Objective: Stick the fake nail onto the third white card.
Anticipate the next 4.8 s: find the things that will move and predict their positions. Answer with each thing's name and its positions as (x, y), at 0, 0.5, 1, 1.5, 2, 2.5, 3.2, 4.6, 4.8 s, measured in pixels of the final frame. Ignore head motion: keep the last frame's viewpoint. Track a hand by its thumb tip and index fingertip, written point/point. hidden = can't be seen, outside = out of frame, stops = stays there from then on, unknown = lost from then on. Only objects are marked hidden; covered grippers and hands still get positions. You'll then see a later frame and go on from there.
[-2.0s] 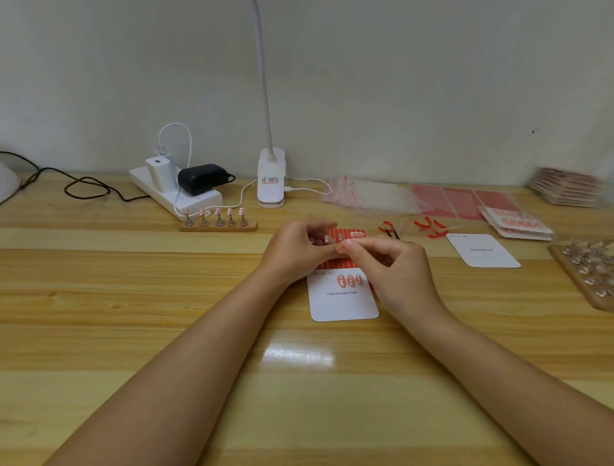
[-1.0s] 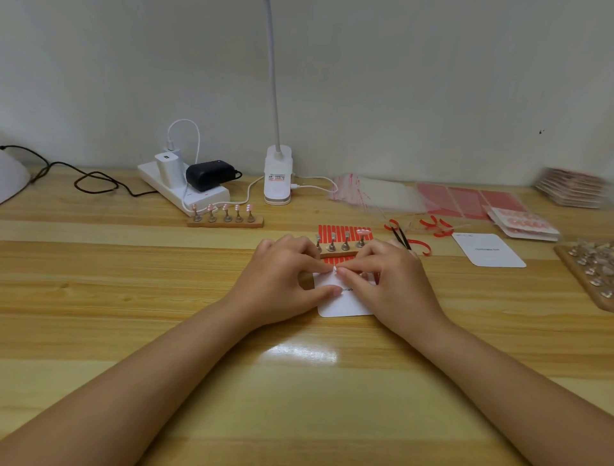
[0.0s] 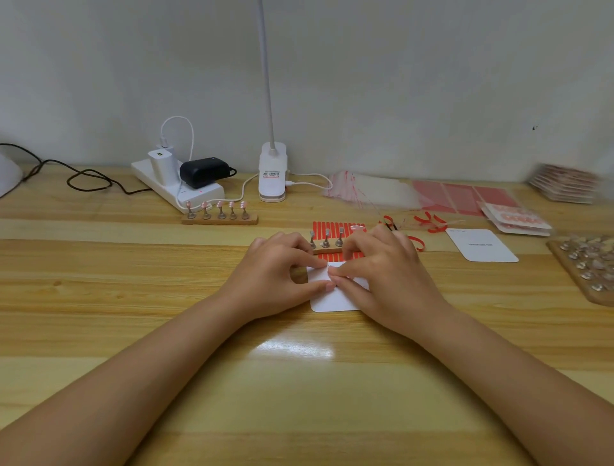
large pink patterned fake nail: (358, 228) (358, 228) (358, 228) (358, 228) (363, 231) (383, 188) (348, 232) (323, 274) (324, 275)
wooden five-peg nail stand: (327, 248) (327, 248) (338, 248) (347, 248) (338, 249) (338, 249) (328, 249) stops
left hand: (336, 280)/(332, 260) (333, 278)/(333, 259) (373, 237)/(348, 233) (372, 237)/(358, 238) (368, 241)/(360, 240) (370, 241)/(361, 241) (323, 280)/(327, 261) (327, 296)/(322, 262) (328, 297)/(323, 263)
right hand: (333, 275)/(334, 280) (354, 240)/(345, 242) (387, 221)/(375, 219) (376, 226)/(366, 221) (360, 230)/(355, 223) (383, 179)/(375, 181) (352, 229)/(344, 223) (323, 280)/(320, 282) (323, 275)/(320, 279)

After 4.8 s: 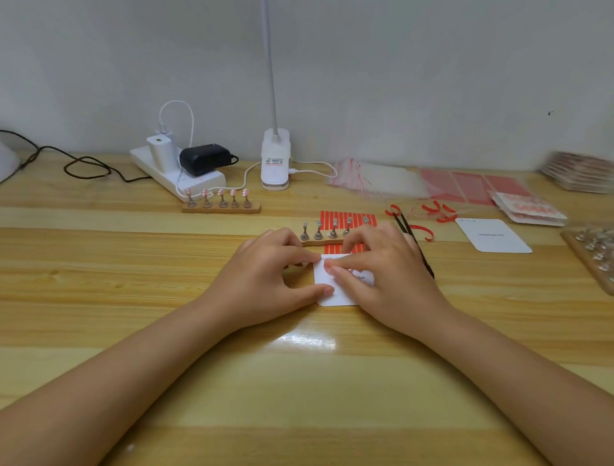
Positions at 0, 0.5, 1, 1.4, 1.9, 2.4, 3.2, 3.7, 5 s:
pink patterned fake nail: (339, 266) (339, 266) (338, 269) (337, 266) (338, 253) (338, 263) (338, 266) stops
left hand: (333, 288)/(328, 253) (336, 290)/(338, 264) (337, 290)/(334, 277) (335, 291)/(341, 252) (335, 291)/(340, 258) stops
right hand: (328, 265)/(325, 270) (343, 261)/(340, 261) (333, 267)/(335, 266) (335, 268)/(332, 262) (342, 252)/(338, 252) (337, 265)/(333, 262) (343, 265)/(339, 271) (339, 264)/(330, 258) (331, 266)/(326, 258)

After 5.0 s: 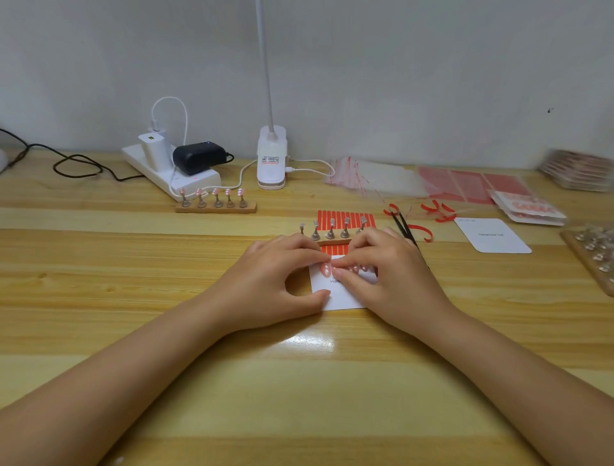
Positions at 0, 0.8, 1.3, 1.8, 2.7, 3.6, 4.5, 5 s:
left hand: (334, 292)/(338, 259) (333, 292)/(338, 258) (333, 292)/(339, 260) (335, 293)/(341, 257) (332, 288)/(340, 258) (346, 281)/(348, 263) (353, 284)/(353, 261) (353, 284)/(353, 262)
right hand: (329, 268)/(323, 260) (330, 271)/(324, 266) (333, 255)/(332, 255) (329, 265)/(327, 260) (327, 271)/(327, 262) (341, 272)/(339, 262) (342, 267)/(341, 266) (347, 270)/(348, 277)

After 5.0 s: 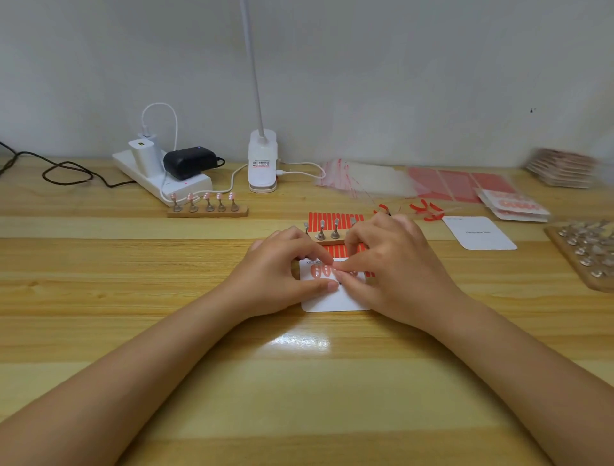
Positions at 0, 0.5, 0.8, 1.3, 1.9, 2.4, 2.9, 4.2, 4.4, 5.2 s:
left hand: (343, 284)/(342, 263) (340, 286)/(340, 264) (336, 287)/(340, 263) (347, 290)/(349, 263) (345, 288)/(350, 261) (343, 286)/(352, 259) (343, 288)/(351, 263) (339, 287)/(339, 256) (339, 286)/(338, 259) (342, 285)/(336, 250)
right hand: (337, 271)/(338, 277) (355, 259)/(342, 255) (340, 275)/(339, 272) (338, 267)/(337, 271) (344, 273)/(352, 283) (358, 255)/(352, 252) (344, 271)/(342, 268) (355, 253)/(354, 265) (344, 267)/(348, 281) (344, 240)/(344, 204)

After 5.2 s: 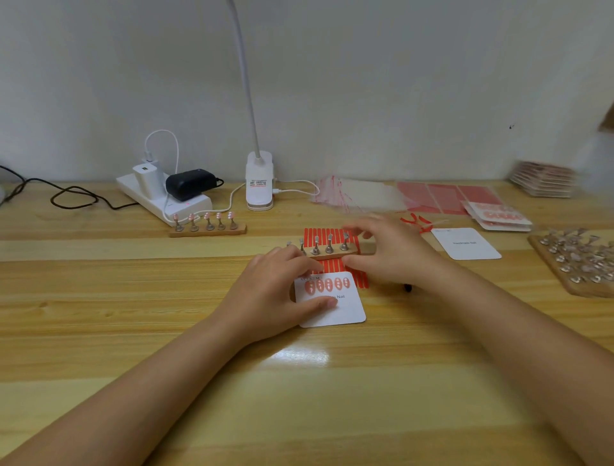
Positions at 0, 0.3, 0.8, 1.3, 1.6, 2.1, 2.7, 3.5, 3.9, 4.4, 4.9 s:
white card with fake nails: (329, 299) (329, 297) (335, 299) (346, 300) (342, 300) (334, 298) (332, 285) (327, 280) stops
wooden five-peg nail stand: (318, 255) (316, 254) (433, 215) (550, 255) (545, 258) (539, 263) stops
black tweezers: (407, 285) (407, 285) (407, 285) (407, 285) (407, 285) (407, 285) (443, 188) (367, 216) (360, 247) (355, 257) (369, 241)
left hand: (336, 297)/(329, 264) (334, 294)/(328, 260) (333, 284)/(331, 259) (336, 292)/(335, 263) (334, 291)/(335, 262) (325, 283)/(328, 268) (333, 295)/(336, 265) (305, 266)/(312, 254) stops
right hand: (337, 254)/(336, 220) (325, 250)/(320, 239) (434, 222)/(440, 219) (558, 255)/(568, 257) (550, 256)/(564, 249) (382, 237)/(395, 219) (424, 183)/(409, 170) (337, 206)/(326, 222) (318, 254)/(326, 249) (320, 255)/(324, 258) (330, 231)/(335, 232)

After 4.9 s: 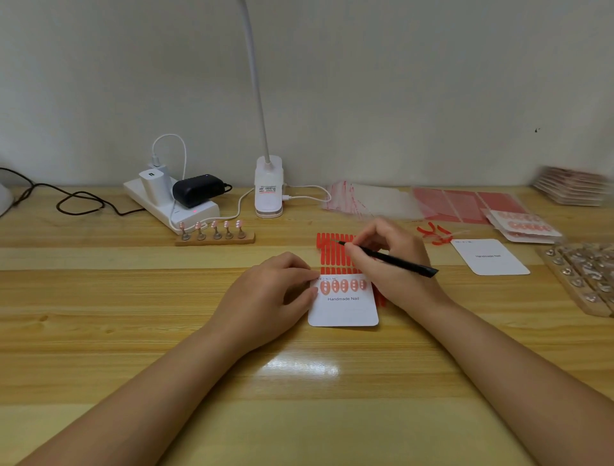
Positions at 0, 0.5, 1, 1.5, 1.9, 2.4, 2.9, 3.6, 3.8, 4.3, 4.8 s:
black tweezers: (390, 259) (426, 225) (429, 235) (400, 283) (383, 310) (383, 244) (382, 253) (368, 251) stops
red adhesive strip: (325, 246) (357, 202) (341, 215) (331, 242) (325, 255) (320, 234) (338, 250) (341, 261) (338, 270) (338, 303) (340, 308)
left hand: (320, 285)/(327, 267) (321, 284)/(328, 264) (320, 245)/(331, 239) (321, 231)/(326, 239) (321, 238)/(320, 249) (302, 224)/(310, 238) (321, 242)/(332, 253) (324, 252)/(326, 266) (320, 258)/(315, 275) (321, 290)/(315, 309) (322, 296)/(313, 312)
right hand: (344, 243)/(350, 246) (379, 198)/(392, 197) (370, 207)/(384, 203) (342, 251)/(353, 250) (331, 268)/(336, 267) (390, 231)/(389, 224) (399, 247)/(390, 236) (353, 251)/(360, 272) (351, 256)/(361, 275) (351, 289)/(365, 308) (351, 295)/(365, 312)

